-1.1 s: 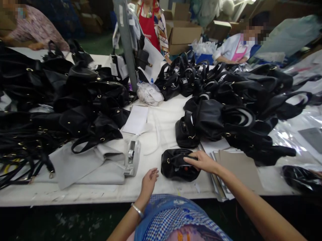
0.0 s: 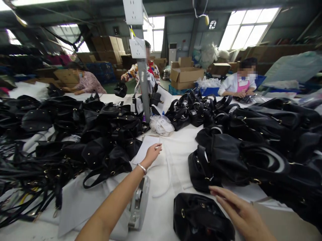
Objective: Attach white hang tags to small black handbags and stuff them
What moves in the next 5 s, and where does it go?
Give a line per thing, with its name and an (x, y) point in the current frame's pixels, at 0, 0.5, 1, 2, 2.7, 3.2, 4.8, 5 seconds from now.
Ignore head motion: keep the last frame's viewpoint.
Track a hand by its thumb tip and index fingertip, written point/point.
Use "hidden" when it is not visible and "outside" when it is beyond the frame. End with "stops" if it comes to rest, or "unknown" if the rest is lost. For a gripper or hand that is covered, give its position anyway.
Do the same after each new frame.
bundle of white hang tags: hidden hidden (156, 123) (157, 117) (159, 197) outside hidden hidden
left hand: (161, 147)/(163, 144) (161, 125)/(157, 121) (170, 135)/(172, 134) (166, 135)/(169, 131) (163, 171)/(167, 174) outside (139, 183)/(128, 172) (141, 184)/(129, 172)
right hand: (217, 199)/(210, 189) (165, 127)/(163, 125) (160, 124)/(160, 123) (158, 105)/(160, 108) (160, 169)/(164, 172) outside unknown

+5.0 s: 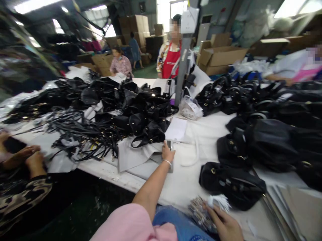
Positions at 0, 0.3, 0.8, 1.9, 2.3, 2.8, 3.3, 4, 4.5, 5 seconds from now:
bundle of white hang tags: hidden (198, 197) (195, 192) (197, 195) (196, 195) (195, 199) (198, 200) (196, 198) (195, 202) (195, 204)
left hand: (174, 151)/(164, 141) (183, 165)/(183, 160) (198, 182)/(194, 177) (197, 183)/(197, 183) (196, 187)/(197, 187) (187, 175)/(188, 175) (189, 172)/(187, 173) (191, 169)/(189, 169) (184, 161)/(182, 161) (151, 204)/(158, 205)

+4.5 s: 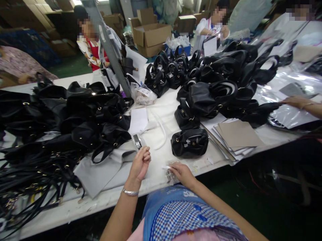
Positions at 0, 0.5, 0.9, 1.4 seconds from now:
bundle of white hang tags: (171, 174) (171, 175) (163, 166) (162, 168)
left hand: (148, 149)/(147, 149) (139, 203)/(145, 198) (148, 158)/(152, 154) (161, 142)/(161, 141)
right hand: (170, 167)/(169, 170) (170, 168)/(172, 176) (159, 153)/(159, 157) (162, 164)/(162, 171)

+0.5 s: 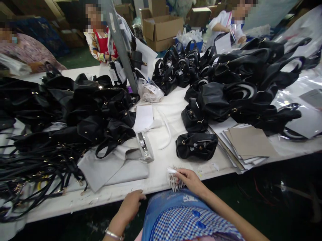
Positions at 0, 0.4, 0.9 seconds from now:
bundle of white hang tags: (176, 179) (167, 169) (166, 170)
left hand: (140, 203)/(147, 199) (152, 158)/(156, 154) (165, 142)/(165, 141)
right hand: (175, 172)/(176, 180) (164, 154)/(163, 159) (166, 167)/(166, 174)

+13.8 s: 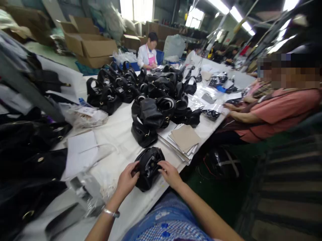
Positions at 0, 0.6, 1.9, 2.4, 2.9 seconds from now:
small black handbag: (148, 168) (145, 168) (147, 170) (152, 169) (156, 171)
left hand: (137, 173)/(138, 163) (146, 156)/(149, 150) (149, 162)/(149, 156) (146, 160)/(147, 156) (150, 164)/(147, 157)

